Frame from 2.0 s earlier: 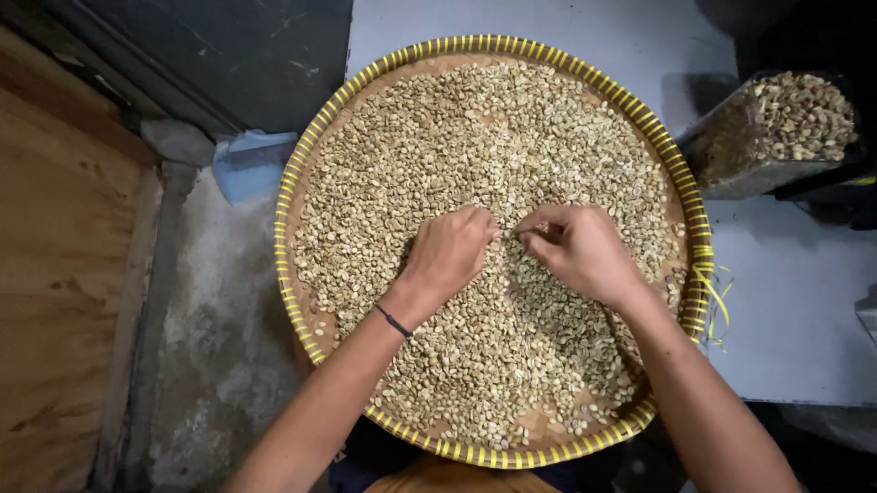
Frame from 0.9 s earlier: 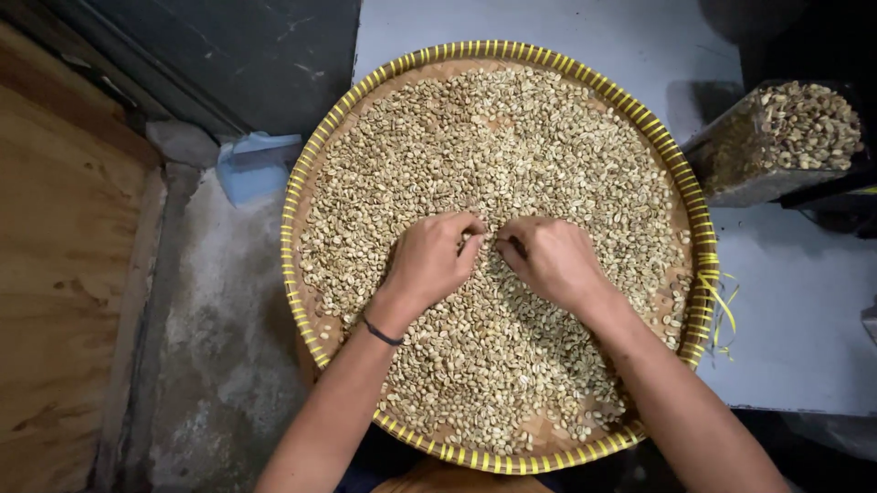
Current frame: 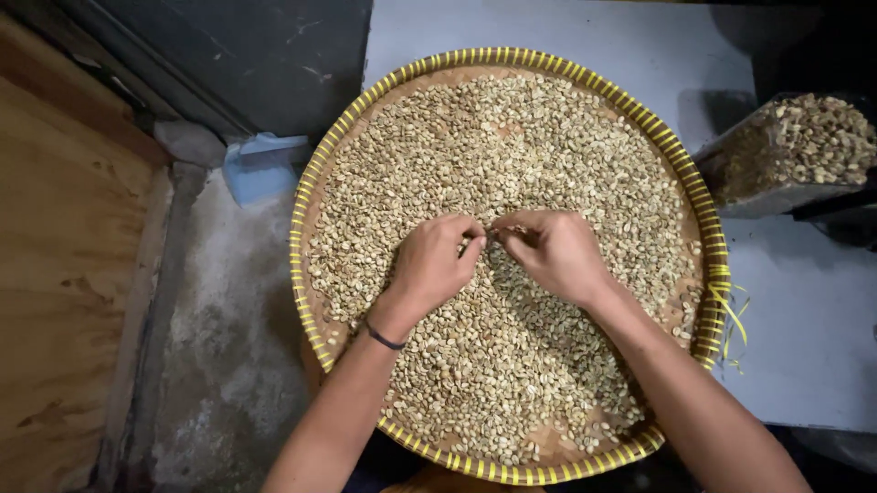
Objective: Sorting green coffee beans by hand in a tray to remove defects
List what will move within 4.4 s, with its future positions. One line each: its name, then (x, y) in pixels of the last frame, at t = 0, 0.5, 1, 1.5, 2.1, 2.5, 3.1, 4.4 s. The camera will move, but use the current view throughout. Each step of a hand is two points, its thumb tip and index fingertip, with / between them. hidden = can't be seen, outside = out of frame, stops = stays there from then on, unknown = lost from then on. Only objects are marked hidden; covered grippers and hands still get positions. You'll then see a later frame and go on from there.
left hand: (476, 244)/(480, 243) (450, 247)/(465, 243) (461, 260)/(465, 258) (457, 216)/(470, 232) (493, 238)/(502, 236) (487, 239)/(486, 238) (488, 226)/(487, 231) (416, 196)/(443, 193)
right hand: (506, 248)/(492, 238) (501, 242)/(495, 239) (542, 214)/(546, 209) (525, 260)/(521, 250) (545, 214)/(551, 215) (541, 245)/(535, 246) (553, 231)/(558, 229) (494, 252)/(484, 246)

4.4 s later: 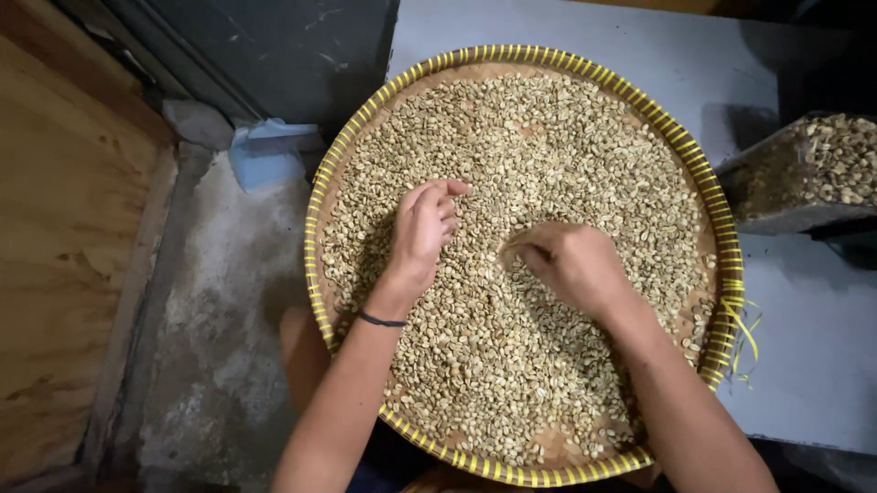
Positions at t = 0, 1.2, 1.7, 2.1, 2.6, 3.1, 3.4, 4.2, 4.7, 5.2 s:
pile of green coffee beans: (515, 264) (515, 264) (515, 264) (515, 264) (522, 264) (521, 258) (537, 276) (524, 269) stops
left hand: (442, 190)/(468, 190) (436, 184)/(454, 190) (506, 195)/(525, 201) (676, 281)/(653, 198) (553, 245)/(523, 180) (529, 244)/(505, 191) (507, 226)/(458, 177) (594, 314)/(575, 256) (441, 236)/(400, 183) (443, 228)/(408, 182)
right hand: (516, 252)/(506, 246) (540, 249)/(530, 230) (547, 198)/(513, 237) (588, 192)/(576, 226) outside outside (768, 174)/(765, 164) (554, 206)/(548, 168) (626, 168)/(625, 141) (514, 229)/(517, 176)

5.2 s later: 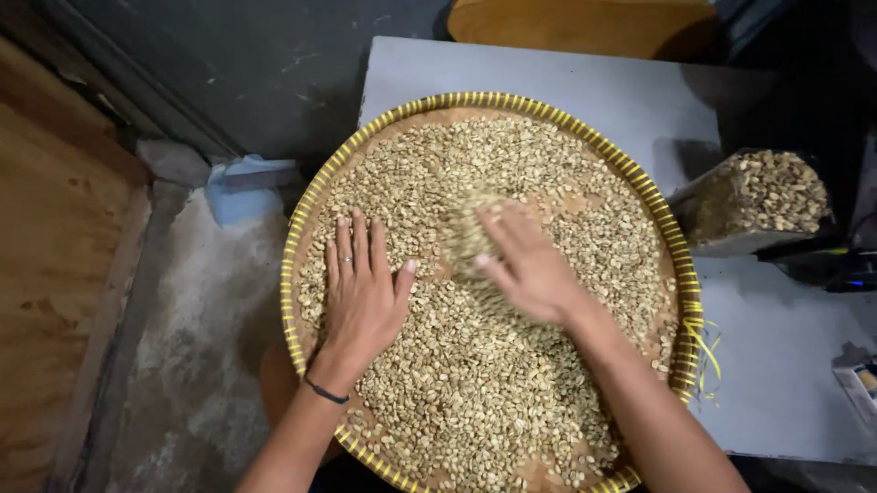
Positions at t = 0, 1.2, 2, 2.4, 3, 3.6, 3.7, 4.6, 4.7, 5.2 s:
left hand: (410, 265)/(376, 222) (459, 258)/(470, 243) (435, 193)/(444, 204) (453, 219)/(470, 217) (471, 236)/(475, 239) (459, 214)/(466, 217) (465, 226)/(471, 227) (429, 193)/(439, 200) (432, 193)/(447, 202) (451, 225)/(457, 221)
right hand: (476, 263)/(477, 213) (518, 254)/(506, 240) (496, 248)/(493, 237) (515, 242)/(517, 237) (513, 240)/(508, 231) (492, 251)/(497, 245) (495, 251)/(500, 247) (486, 226)/(484, 218) (481, 223)/(476, 216) (533, 204)/(537, 195)

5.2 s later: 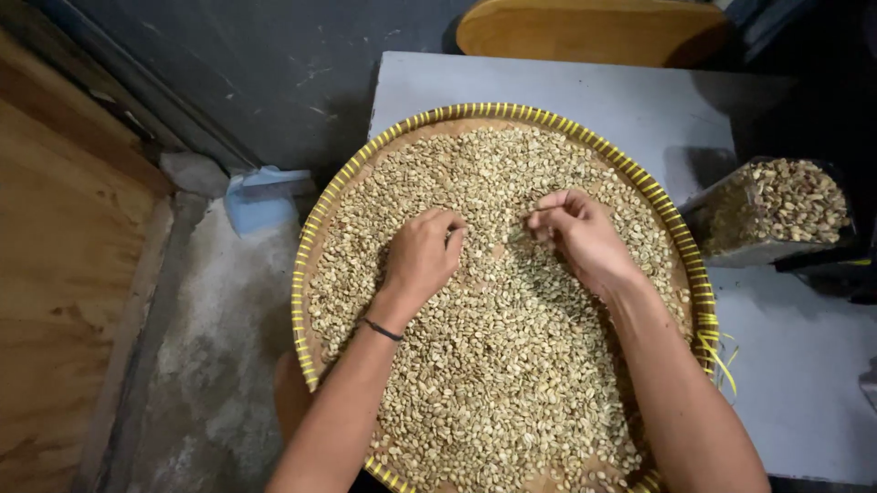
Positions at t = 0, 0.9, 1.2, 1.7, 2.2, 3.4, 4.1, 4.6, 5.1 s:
left hand: (459, 238)/(465, 234) (482, 261)/(492, 256) (488, 262)/(491, 261) (491, 262)/(497, 257) (494, 257)/(486, 264) (488, 235)/(490, 251) (495, 277)/(499, 276) (495, 270)/(498, 267) (510, 276)/(528, 263)
right hand: (540, 218)/(544, 209) (530, 231)/(531, 244) (536, 250)/(535, 250) (515, 261)/(517, 258) (549, 251)/(531, 257) (525, 276)/(521, 277) (567, 246)/(569, 247) (563, 252)/(570, 269) (539, 262)/(544, 266)

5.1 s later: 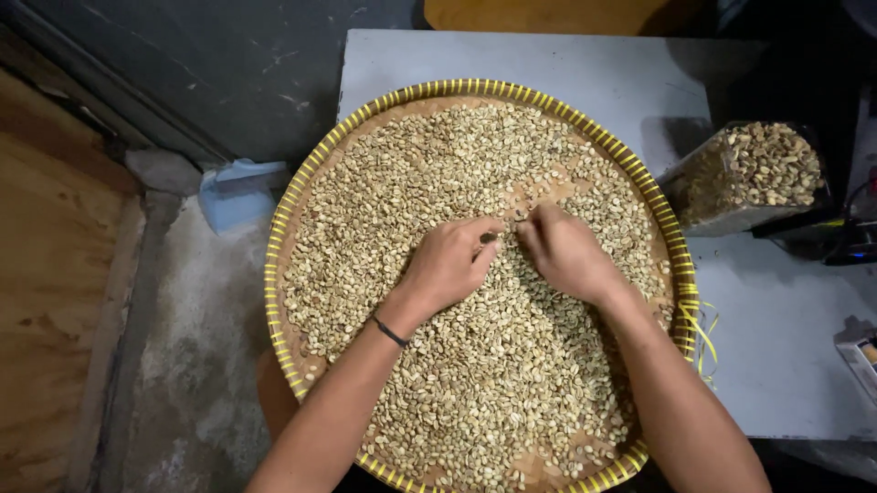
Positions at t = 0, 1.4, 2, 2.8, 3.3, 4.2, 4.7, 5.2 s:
left hand: (487, 256)/(505, 242) (499, 265)/(497, 269) (485, 250)/(495, 241) (492, 251)/(487, 249) (458, 199)/(463, 206) (479, 255)/(479, 251) (452, 200)/(455, 210) (466, 263)/(463, 255)
right hand: (517, 240)/(523, 244) (577, 233)/(565, 231) (544, 244)/(547, 242) (537, 244)/(532, 248) (547, 238)/(540, 236) (524, 220)/(525, 224) (497, 246)/(493, 237) (523, 222)/(520, 224)

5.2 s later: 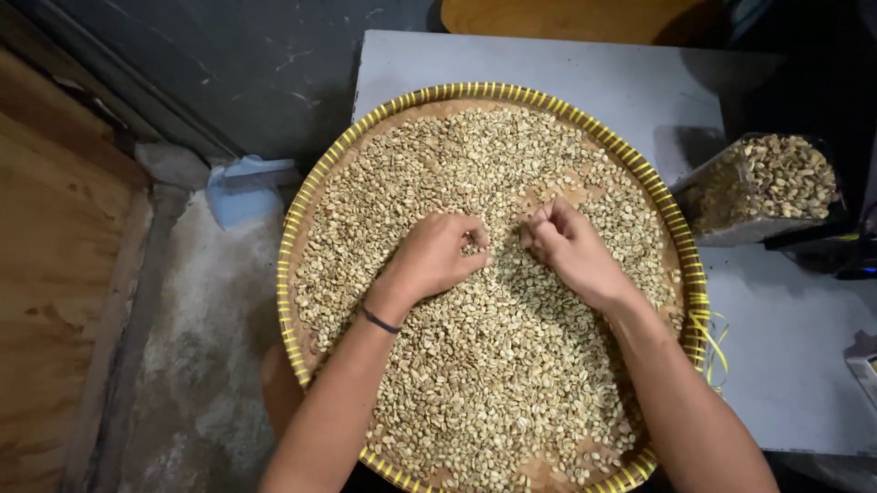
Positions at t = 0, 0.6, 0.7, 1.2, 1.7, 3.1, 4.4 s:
left hand: (480, 270)/(476, 261) (456, 204)/(464, 216) (468, 223)/(475, 233) (480, 264)/(492, 253) (474, 247)/(479, 247) (459, 212)/(467, 226) (458, 218)/(469, 229)
right hand: (538, 230)/(535, 233) (494, 257)/(498, 249) (504, 244)/(504, 245) (553, 223)/(541, 230) (517, 259)/(510, 254) (495, 277)/(490, 278) (499, 252)/(489, 238)

